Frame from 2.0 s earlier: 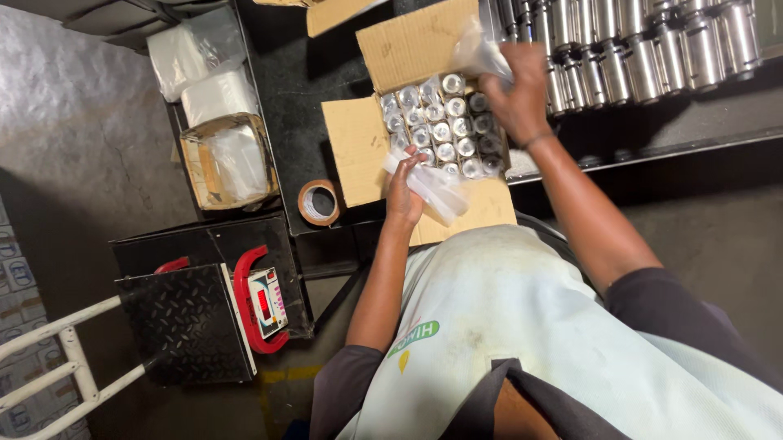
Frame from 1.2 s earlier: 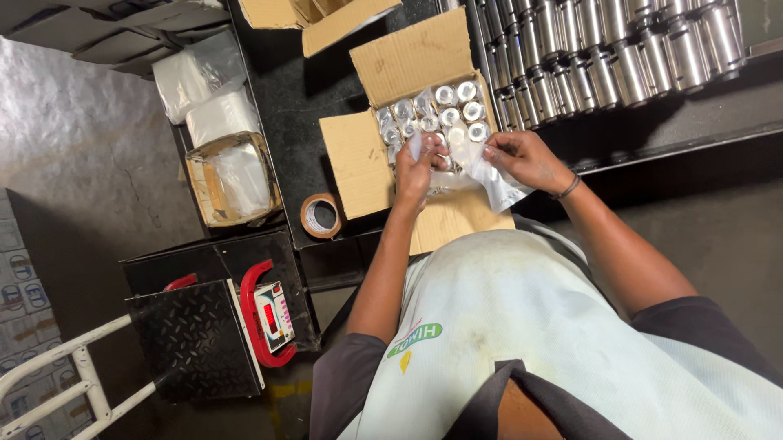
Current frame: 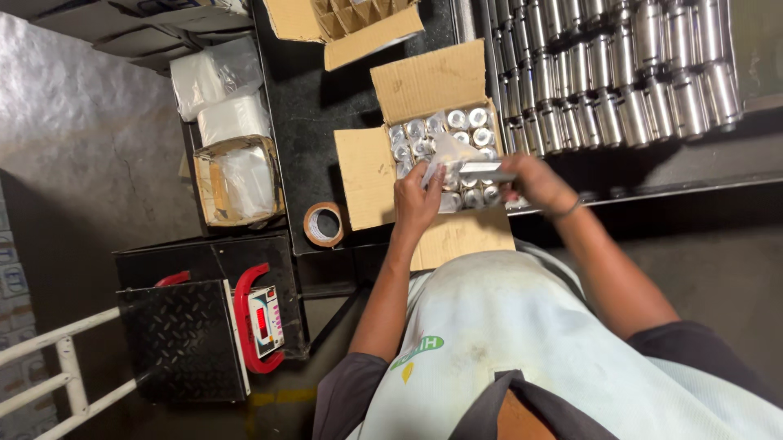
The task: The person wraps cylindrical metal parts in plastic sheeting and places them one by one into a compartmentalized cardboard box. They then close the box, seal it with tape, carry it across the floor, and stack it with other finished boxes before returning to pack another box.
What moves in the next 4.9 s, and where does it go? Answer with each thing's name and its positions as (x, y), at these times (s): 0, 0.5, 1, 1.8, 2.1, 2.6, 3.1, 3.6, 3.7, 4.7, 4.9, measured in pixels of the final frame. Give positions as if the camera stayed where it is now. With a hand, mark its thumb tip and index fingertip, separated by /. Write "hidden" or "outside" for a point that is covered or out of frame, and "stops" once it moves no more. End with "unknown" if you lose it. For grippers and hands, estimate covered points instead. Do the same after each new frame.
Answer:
clear plastic bag: hidden (413, 203) (418, 218) (470, 218) (470, 180) (485, 160) (478, 143) (454, 190) (448, 153) hidden hidden
shiny metal cylinder: (485, 170) (454, 163) hidden hidden hidden hidden hidden hidden hidden hidden hidden
shiny metal cylinder: hidden hidden hidden hidden hidden hidden (497, 170) (463, 185) (465, 153) hidden hidden
left hand: (444, 167)/(437, 176) (391, 178)/(400, 185) (395, 204)/(398, 199) (462, 195)/(457, 211) (453, 191)/(441, 201) (461, 178)/(451, 192) (463, 173)/(457, 182) (407, 165)/(409, 166) (403, 154)/(387, 152) (408, 155)/(387, 142) (408, 189)/(393, 170)
right hand: (500, 158)/(497, 169) (451, 165)/(445, 151) unknown

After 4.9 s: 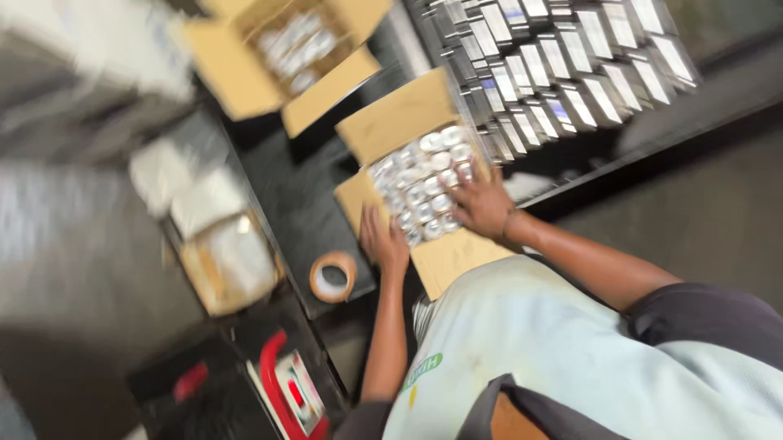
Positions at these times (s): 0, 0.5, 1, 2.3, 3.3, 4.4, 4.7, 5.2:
white cardboard box full of metal parts: (428, 186) (425, 179) (416, 231) (417, 238) (429, 227) (427, 231) (427, 236) (425, 238)
brown tape roll: (333, 276) (333, 276) (333, 276) (333, 276) (403, 202) (428, 225) (428, 242) (413, 224)
left hand: (395, 216)/(374, 202) (390, 230)/(395, 247) (373, 253)/(317, 225) (389, 216)/(385, 204) (454, 225)/(423, 217) (465, 237)/(432, 223) (455, 249)/(426, 237) (442, 234)/(414, 226)
right hand: (446, 209)/(442, 178) (478, 210)/(475, 208) (433, 207)/(444, 153) (454, 258)/(445, 208) (427, 214)/(418, 204) (423, 211)/(426, 206) (392, 180)/(399, 170) (358, 204)/(364, 179)

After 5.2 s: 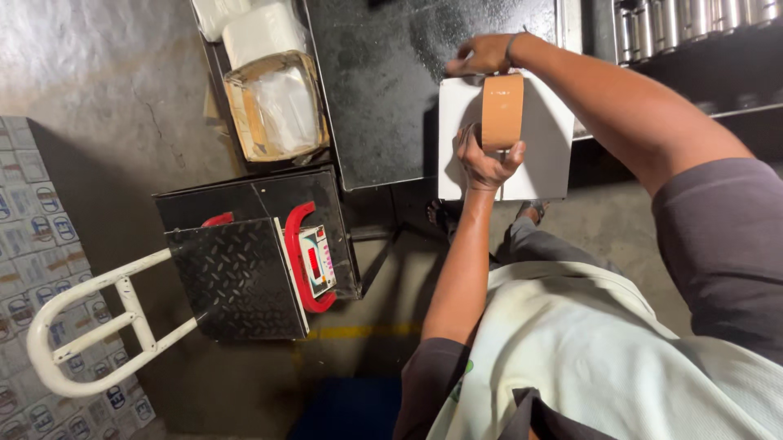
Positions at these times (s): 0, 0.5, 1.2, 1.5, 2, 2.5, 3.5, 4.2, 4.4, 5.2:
white cardboard box full of metal parts: (505, 137) (503, 141) (507, 134) (507, 134) (507, 134) (523, 140) (270, 252) (270, 255) (299, 246) (709, 358)
brown tape roll: (502, 112) (494, 164) (486, 215) (491, 215) (391, 162) (376, 146) (376, 146) (376, 146) (376, 146) hidden
left hand: (527, 137)/(494, 123) (511, 198)/(488, 191) (500, 199)/(494, 199) (449, 236)/(444, 232) (433, 221)/(439, 220) (479, 190)/(478, 181) (306, 309)/(323, 301) (248, 310)/(253, 298) (309, 298)/(309, 283) (782, 333)/(746, 334)
right hand: (437, 80)/(449, 56) (449, 84)/(466, 72) (488, 185)/(487, 197) (484, 180)/(484, 195) (390, 199)/(388, 187) (577, 61)/(564, 73) (230, 188)/(244, 195) (221, 202)/(231, 211) (231, 221)/(245, 228) (708, 424)/(719, 416)

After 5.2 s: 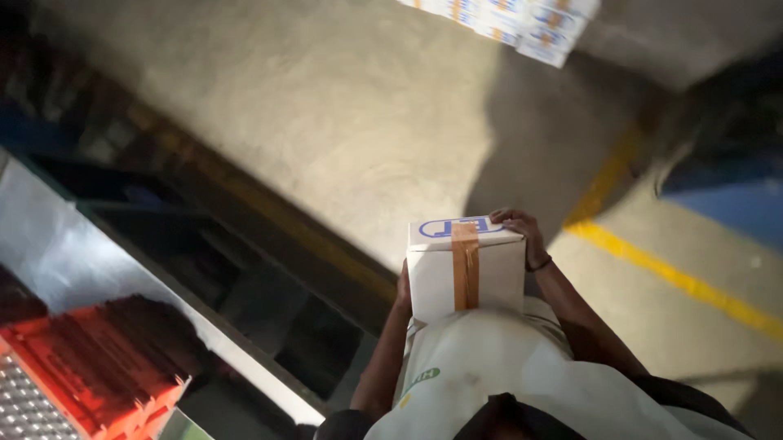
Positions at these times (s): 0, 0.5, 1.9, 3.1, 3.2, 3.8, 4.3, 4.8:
white cardboard box full of metal parts: (466, 266) (395, 93) outside hidden hidden hidden hidden hidden
left hand: (410, 247)/(428, 240) (348, 113)/(363, 103) outside outside outside (373, 83)/(372, 84) (420, 118)/(414, 110) (583, 346)/(579, 345)
right hand: (507, 219)/(494, 217) (402, 23)/(390, 35) outside outside outside (254, 108)/(255, 109) (376, 247)/(376, 248) (415, 373)/(416, 372)

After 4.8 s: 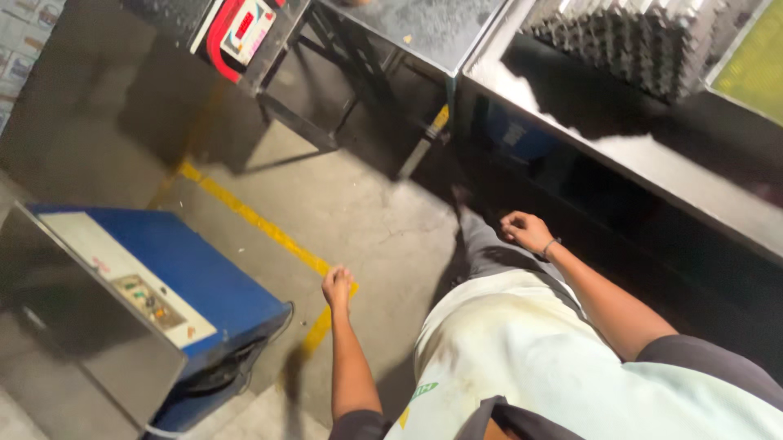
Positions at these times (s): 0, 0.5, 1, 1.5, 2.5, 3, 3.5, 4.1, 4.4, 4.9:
partly filled cardboard box with dividers: hidden outside outside outside (504, 36) (490, 31) (483, 17) (481, 29) stops
left hand: (344, 258)/(347, 255) (369, 205)/(369, 211) (350, 116)/(351, 119) outside outside outside (429, 14)/outside (438, 40)/(432, 13) (437, 53)/(436, 45) (430, 59)/(430, 52)
right hand: (498, 224)/(497, 222) outside outside (501, 56)/(526, 46) (486, 116)/(509, 102) (475, 112)/(497, 96) (464, 113)/(490, 99) (464, 103)/(487, 91) (430, 93)/(452, 76) (453, 94)/(465, 87)

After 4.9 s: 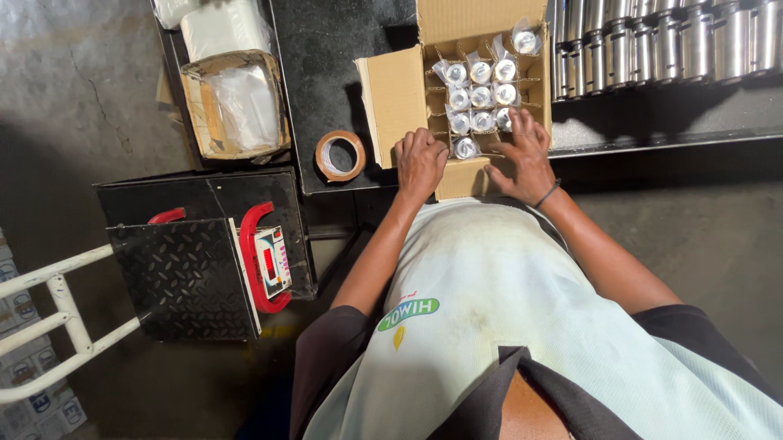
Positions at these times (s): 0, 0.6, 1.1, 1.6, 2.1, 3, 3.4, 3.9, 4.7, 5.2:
partly filled cardboard box with dividers: (485, 98) (484, 94) (487, 91) (490, 84) (484, 95) (478, 93) (480, 93) (494, 88) (523, 91) (533, 96)
left hand: (446, 153)/(441, 148) (478, 70)/(476, 39) (486, 69)/(481, 37) (443, 27)/(444, 32) (455, 40)/(447, 50) (452, 149)/(438, 150) (459, 151)/(441, 153) (468, 145)/(449, 148) (249, 106)/(224, 112) (262, 111)/(247, 120)
right hand: (491, 166)/(493, 148) (479, 86)/(482, 47) (470, 78)/(475, 34) (499, 23)/outside (503, 28)/outside (514, 140)/(525, 134) (515, 141)/(520, 139) (500, 139)/(514, 134) (530, 144)/(537, 148) (535, 146)/(543, 149)

